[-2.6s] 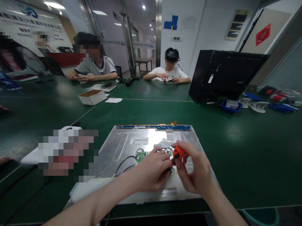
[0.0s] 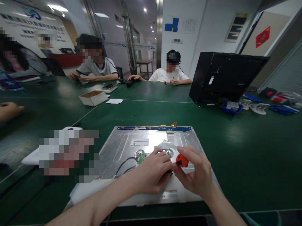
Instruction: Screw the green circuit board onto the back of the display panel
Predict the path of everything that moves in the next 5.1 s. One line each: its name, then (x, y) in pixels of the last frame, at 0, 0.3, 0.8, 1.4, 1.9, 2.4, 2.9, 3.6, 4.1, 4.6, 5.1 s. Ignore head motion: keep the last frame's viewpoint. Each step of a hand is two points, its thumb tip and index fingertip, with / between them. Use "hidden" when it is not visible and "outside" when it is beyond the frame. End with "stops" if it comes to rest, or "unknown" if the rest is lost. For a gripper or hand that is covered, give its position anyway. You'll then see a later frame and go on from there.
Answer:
orange and black screwdriver: (181, 161) (180, 159) (180, 158) (177, 155) (177, 159) (181, 158) (177, 155) (182, 158) (180, 154) (181, 158) (179, 154)
right hand: (175, 163)/(175, 149) (182, 166)/(176, 145) (178, 163)/(179, 148) (179, 159)/(175, 144) (180, 162)/(175, 151) (176, 163)/(179, 149) (181, 162)/(177, 147) (176, 163)/(183, 151) (179, 161)/(181, 147) (179, 161)/(180, 151) (178, 161)/(179, 145)

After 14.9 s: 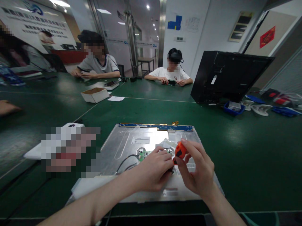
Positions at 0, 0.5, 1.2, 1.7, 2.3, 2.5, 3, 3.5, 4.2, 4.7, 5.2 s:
orange and black screwdriver: (180, 152) (183, 156) (184, 156) (182, 154) (181, 156) (183, 158) (182, 156) stops
right hand: (181, 158)/(181, 143) (179, 159)/(182, 147) (178, 161)/(182, 146) (180, 162)/(183, 145) (181, 164)/(183, 145) (177, 164)/(184, 149) (180, 164)/(182, 148) (181, 161)/(180, 146) (178, 160)/(180, 145) (177, 161)/(179, 149) (178, 160)/(180, 146)

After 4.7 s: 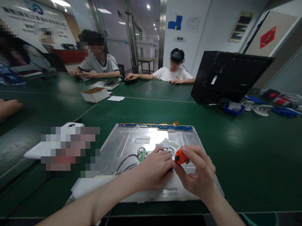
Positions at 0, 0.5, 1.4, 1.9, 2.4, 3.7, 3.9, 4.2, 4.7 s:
orange and black screwdriver: (180, 157) (180, 156) (180, 153) (181, 155) (184, 156) (194, 150) (187, 147) (190, 160) (192, 160)
left hand: (170, 171)/(173, 171) (170, 172)/(173, 169) (171, 172)/(173, 171) (171, 171)/(172, 172) (170, 173)/(172, 172) (133, 163)/(140, 148) (136, 151)/(141, 142) (124, 163)/(125, 149) (118, 164)/(124, 150)
right hand: (177, 161)/(180, 149) (178, 160)/(180, 146) (181, 161)/(182, 142) (179, 161)/(181, 144) (181, 164)/(188, 146) (183, 147)/(183, 142) (177, 146)/(180, 151) (188, 162)/(184, 152) (190, 163)/(185, 152)

